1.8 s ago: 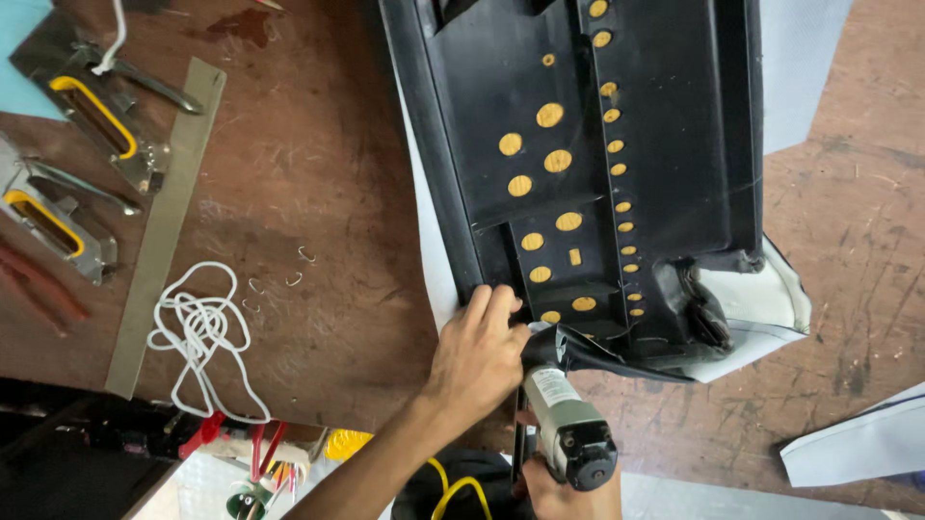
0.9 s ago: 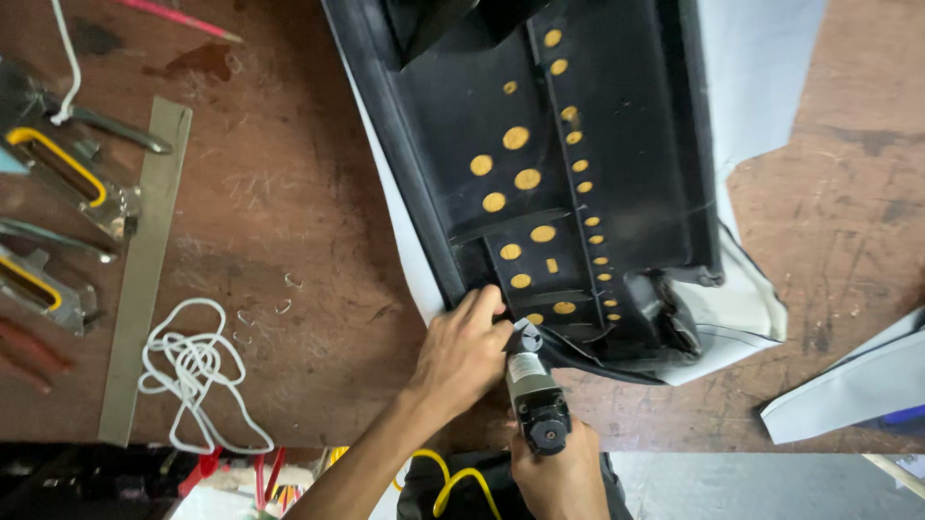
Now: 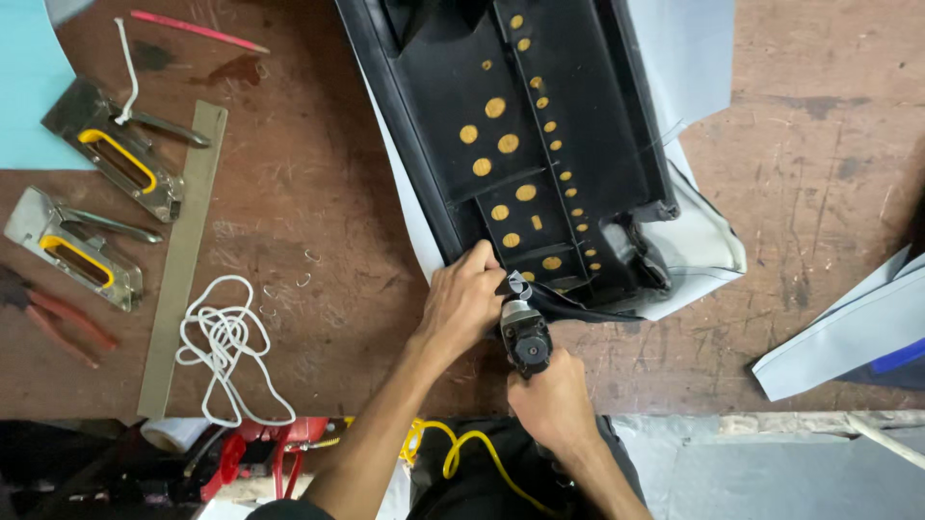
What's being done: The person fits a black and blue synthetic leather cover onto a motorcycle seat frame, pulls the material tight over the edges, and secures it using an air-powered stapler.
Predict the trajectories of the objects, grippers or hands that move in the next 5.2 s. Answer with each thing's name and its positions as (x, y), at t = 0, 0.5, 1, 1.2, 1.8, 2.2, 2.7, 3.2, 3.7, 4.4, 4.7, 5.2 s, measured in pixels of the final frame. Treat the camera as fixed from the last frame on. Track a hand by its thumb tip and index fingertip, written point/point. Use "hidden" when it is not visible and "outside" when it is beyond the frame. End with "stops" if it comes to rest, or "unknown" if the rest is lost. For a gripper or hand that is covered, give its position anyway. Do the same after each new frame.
motorcycle seat with black and blue cover: (513, 108) (519, 106) (515, 118) (517, 130) (497, 129) (534, 252) (446, 206) (409, 108) (384, 82) (395, 101) stops
air-powered stapler: (525, 335) (560, 351) (796, 363) (768, 333) (734, 324) (799, 344) stops
left hand: (502, 293)/(500, 285) (501, 288)/(499, 284) (520, 303)/(512, 294) (533, 315)/(528, 285) (601, 315)/(608, 299) outside/(642, 487) (529, 483)/(533, 447) (488, 343)/(497, 327) (442, 344)/(410, 349) (336, 253)/(323, 262) (337, 246)/(329, 256) (323, 199)/(317, 216)
right hand: (520, 371)/(518, 361) (546, 383)/(540, 365) (750, 369)/(755, 338) (747, 329)/(755, 294) (679, 325)/(674, 336) (638, 309)/(593, 305) (677, 250)/(604, 234) (595, 199)/(575, 204) (583, 166)/(568, 176) (563, 140)/(565, 157) (546, 142)/(537, 150) (540, 94)/(519, 101)

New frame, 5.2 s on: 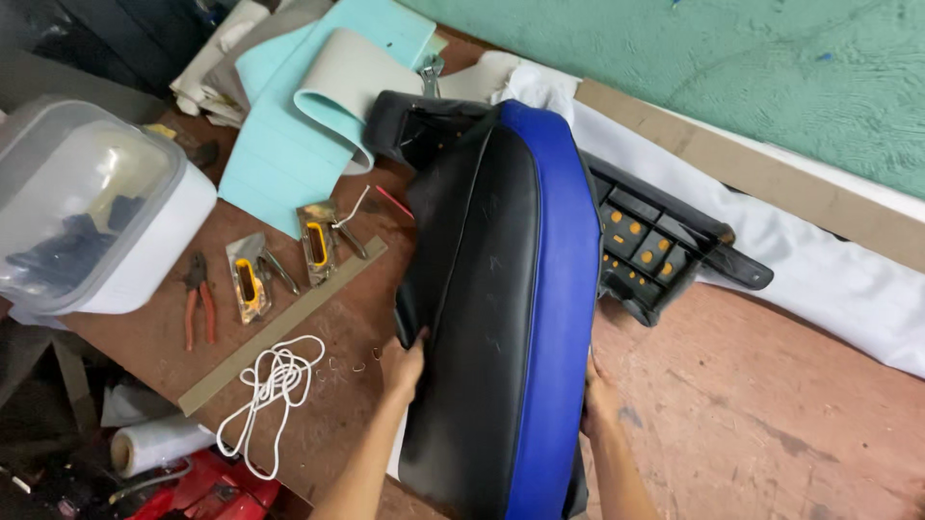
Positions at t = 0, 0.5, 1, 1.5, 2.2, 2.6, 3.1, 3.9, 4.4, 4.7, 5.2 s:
motorcycle seat with black and blue cover: (503, 303) (508, 293) (502, 290) (499, 295) (503, 298) (502, 297) (499, 295) (514, 290) (511, 304) (518, 279) (521, 282)
left hand: (426, 328)/(410, 338) (421, 330)/(405, 325) (416, 330)/(398, 330) (415, 327)/(396, 331) (415, 330)/(395, 332) (417, 336)/(395, 332) (416, 333)/(401, 337) (434, 307)/(424, 314) (439, 310)/(421, 317) (418, 385)/(369, 358) (387, 448)/(384, 444)
right hand: (588, 353)/(573, 351) (583, 357)/(566, 359) (586, 354)/(582, 370) (584, 350)/(581, 367) (588, 356)/(580, 372) (585, 361)/(574, 369) (584, 356)/(571, 359) (598, 349)/(583, 348) (587, 355)/(578, 347) (598, 346)/(582, 348) (598, 339)/(567, 337)

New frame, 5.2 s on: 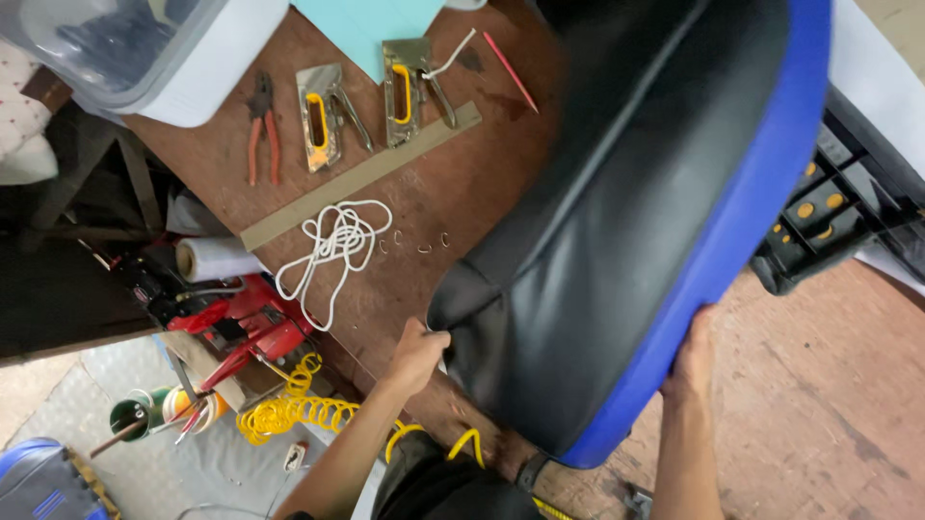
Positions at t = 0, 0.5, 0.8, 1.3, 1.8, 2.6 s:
motorcycle seat with black and blue cover: (643, 209) (670, 209) (678, 209) (678, 210) (671, 221) (651, 221)
left hand: (441, 337)/(439, 331) (440, 287)/(445, 286) (499, 299)/(515, 304) (475, 270)/(497, 278) (488, 309)/(500, 282) (496, 300)/(508, 271)
right hand: (719, 308)/(673, 289) (713, 312)/(667, 281) (716, 311)/(659, 281) (725, 308)/(670, 281) (737, 309)/(687, 277) (759, 309)/(705, 281)

